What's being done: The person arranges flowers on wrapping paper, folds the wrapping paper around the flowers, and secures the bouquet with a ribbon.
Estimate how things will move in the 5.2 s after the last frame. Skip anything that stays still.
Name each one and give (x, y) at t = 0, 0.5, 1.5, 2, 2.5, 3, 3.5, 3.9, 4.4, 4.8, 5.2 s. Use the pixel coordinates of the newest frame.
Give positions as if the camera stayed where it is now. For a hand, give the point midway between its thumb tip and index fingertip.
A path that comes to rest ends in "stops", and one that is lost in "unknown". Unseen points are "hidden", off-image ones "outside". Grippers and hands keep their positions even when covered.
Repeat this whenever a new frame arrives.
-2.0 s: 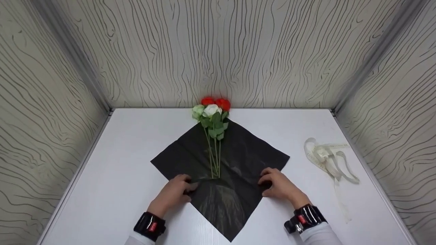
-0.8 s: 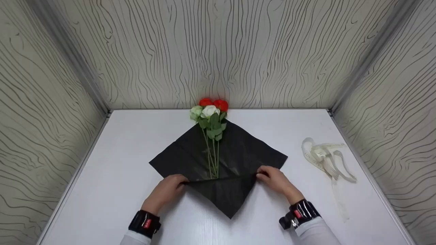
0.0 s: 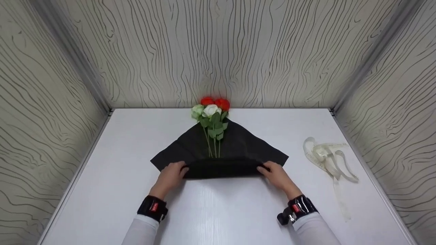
left hand: (193, 176) (192, 175) (215, 191) stops
right hand: (264, 176) (262, 169) (262, 162) (229, 189) (229, 190) (241, 189) (265, 185) (266, 185) (265, 186) (263, 184) (234, 187)

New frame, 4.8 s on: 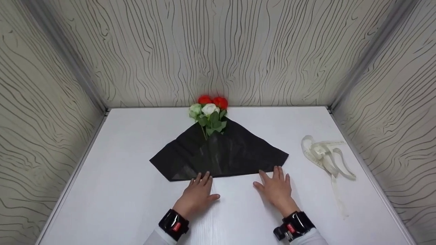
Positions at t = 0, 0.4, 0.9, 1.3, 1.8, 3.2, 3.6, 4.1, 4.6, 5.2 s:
left hand: (220, 191) (220, 192) (220, 191) (219, 191) (217, 184) (209, 197) (173, 183) (165, 177) (173, 176) (183, 182)
right hand: (262, 183) (232, 186) (239, 188) (261, 184) (251, 179) (243, 190) (243, 190) unknown

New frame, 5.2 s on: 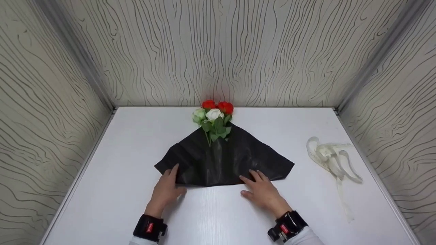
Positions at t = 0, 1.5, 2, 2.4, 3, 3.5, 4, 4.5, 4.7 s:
black wrapping paper: (223, 161) (235, 159) (239, 158) stops
left hand: (187, 181) (211, 173) (223, 173) (227, 175) (228, 183) (231, 185) (233, 185) stops

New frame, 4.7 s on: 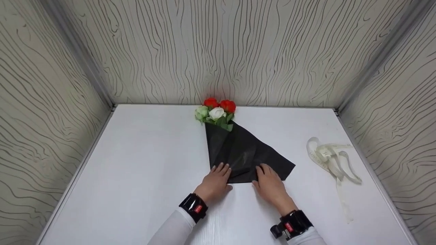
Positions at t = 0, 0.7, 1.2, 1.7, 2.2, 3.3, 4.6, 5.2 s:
black wrapping paper: (241, 157) (241, 170) stops
bunch of red and white roses: (217, 118) (213, 129) stops
left hand: (236, 183) (236, 198) (227, 178) (220, 162) (216, 159) (223, 213) (219, 165) (215, 154)
right hand: (259, 180) (242, 184) (239, 187) stops

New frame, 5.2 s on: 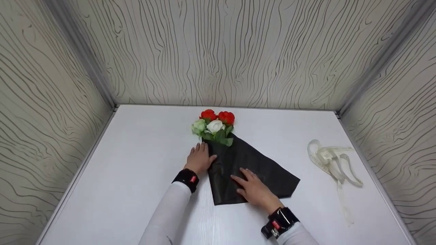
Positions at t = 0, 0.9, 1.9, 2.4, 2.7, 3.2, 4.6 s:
black wrapping paper: (241, 172) (241, 167) (241, 168) (242, 168) (242, 168) (240, 167) (225, 163)
left hand: (217, 156) (231, 194) stops

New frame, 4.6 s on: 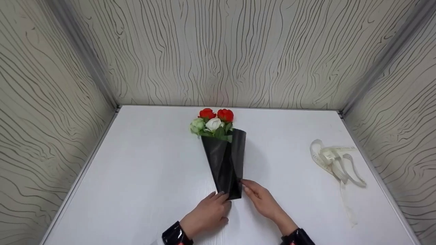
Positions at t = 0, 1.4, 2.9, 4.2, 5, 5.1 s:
black wrapping paper: (226, 163) (215, 164) (218, 166) stops
bunch of red and white roses: (214, 128) (214, 127) (225, 128) stops
left hand: (234, 217) (228, 196) (226, 201) (228, 189) stops
right hand: (248, 190) (239, 190) (238, 193) (240, 183) (244, 159) (243, 157)

